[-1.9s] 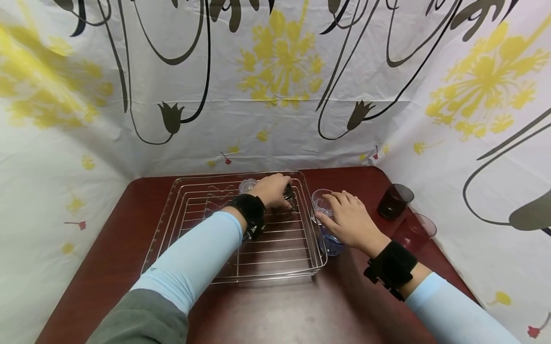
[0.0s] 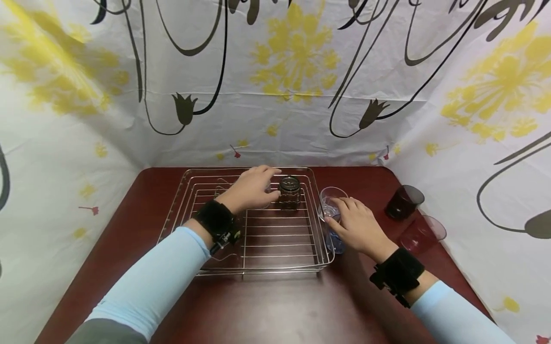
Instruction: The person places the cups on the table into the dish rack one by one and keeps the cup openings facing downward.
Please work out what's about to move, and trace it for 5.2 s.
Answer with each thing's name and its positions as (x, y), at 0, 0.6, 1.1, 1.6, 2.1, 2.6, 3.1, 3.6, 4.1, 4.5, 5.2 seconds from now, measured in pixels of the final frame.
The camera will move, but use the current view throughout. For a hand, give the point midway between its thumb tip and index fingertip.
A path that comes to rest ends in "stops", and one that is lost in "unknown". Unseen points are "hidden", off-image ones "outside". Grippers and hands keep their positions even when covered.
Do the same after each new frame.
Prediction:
blue translucent cup: (335, 241) (335, 241) (335, 241) (335, 241) (335, 241) (337, 235) (343, 233) (347, 223) (337, 210) (328, 199) (303, 200)
left hand: (284, 181) (247, 191) (234, 198) (236, 204) (238, 207) unknown
right hand: (332, 209) (325, 207) (328, 212) (335, 218) (335, 225) (335, 227) (342, 223) (344, 211) (334, 199) (323, 192) (295, 196)

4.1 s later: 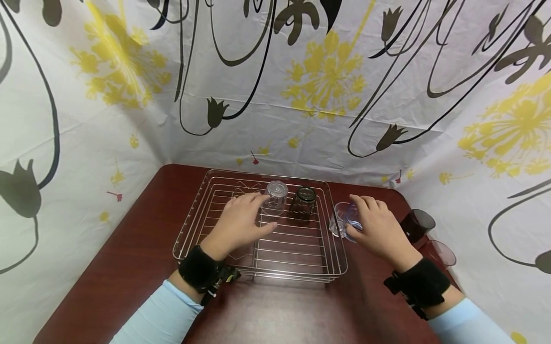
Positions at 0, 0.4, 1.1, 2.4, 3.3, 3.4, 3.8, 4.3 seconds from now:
blue translucent cup: (353, 223) (346, 212) (323, 210) (290, 214) (285, 220) stops
right hand: (354, 211) (345, 203) (320, 203) (285, 210) (285, 212) (285, 212) (288, 214) (290, 217)

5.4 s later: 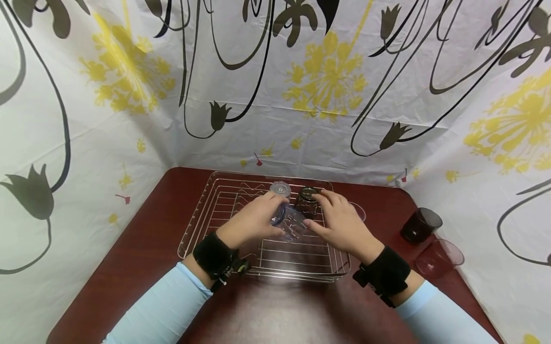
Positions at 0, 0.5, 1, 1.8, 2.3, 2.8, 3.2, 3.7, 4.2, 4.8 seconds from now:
left hand: (290, 218) (292, 219) (292, 217) (294, 214) (294, 211) (280, 206) (261, 201) (258, 206) unknown
right hand: (312, 210) (327, 207) (337, 209) (342, 211) (343, 213) (350, 211) (351, 210) (353, 212) (350, 210) (347, 210)

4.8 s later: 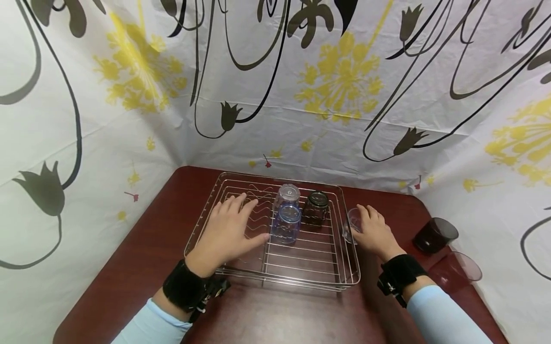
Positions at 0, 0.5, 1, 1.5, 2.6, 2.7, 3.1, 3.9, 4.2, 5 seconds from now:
clear faceted cup: (354, 226) (354, 226) (356, 230) (362, 232) (373, 221) (373, 219) (371, 214) (349, 211) (341, 212) (317, 222)
left hand: (265, 218) (264, 218) (268, 220) (275, 218) (282, 219) (282, 219) (282, 219) (284, 222) (285, 223) (294, 226)
right hand: (357, 217) (359, 218) (361, 220) (366, 222) (378, 208) (378, 205) (377, 201) (353, 197) (345, 198) (318, 210)

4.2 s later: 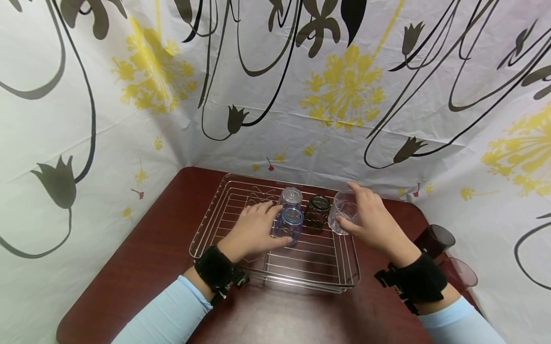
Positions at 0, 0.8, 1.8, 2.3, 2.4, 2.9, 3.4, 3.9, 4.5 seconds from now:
clear faceted cup: (344, 213) (322, 221) (306, 227) (306, 229) (307, 229) (303, 231) (305, 232) (308, 234) (312, 239)
left hand: (289, 223) (298, 226) (305, 238) (302, 237) (302, 237) (300, 232) (302, 233) (309, 235) (315, 241)
right hand: (348, 200) (322, 211) (308, 220) (315, 224) (315, 225) (315, 229) (318, 236) (319, 237) (318, 241)

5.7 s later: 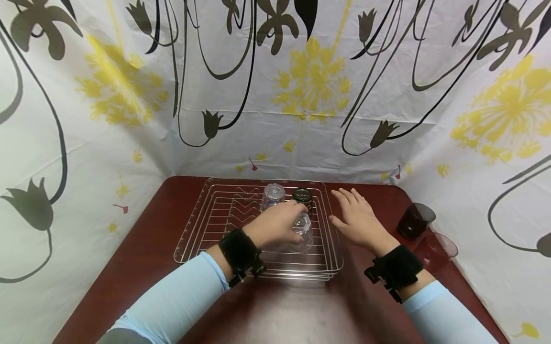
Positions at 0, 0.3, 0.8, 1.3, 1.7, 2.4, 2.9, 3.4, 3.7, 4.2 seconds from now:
left hand: (308, 228) (310, 227) (313, 225) (314, 221) (314, 221) (315, 218) (310, 212) (260, 200) (247, 201) (241, 206)
right hand: (336, 205) (344, 202) (351, 205) (352, 209) (351, 210) (351, 216) (346, 212) (329, 202) (316, 205) (312, 211)

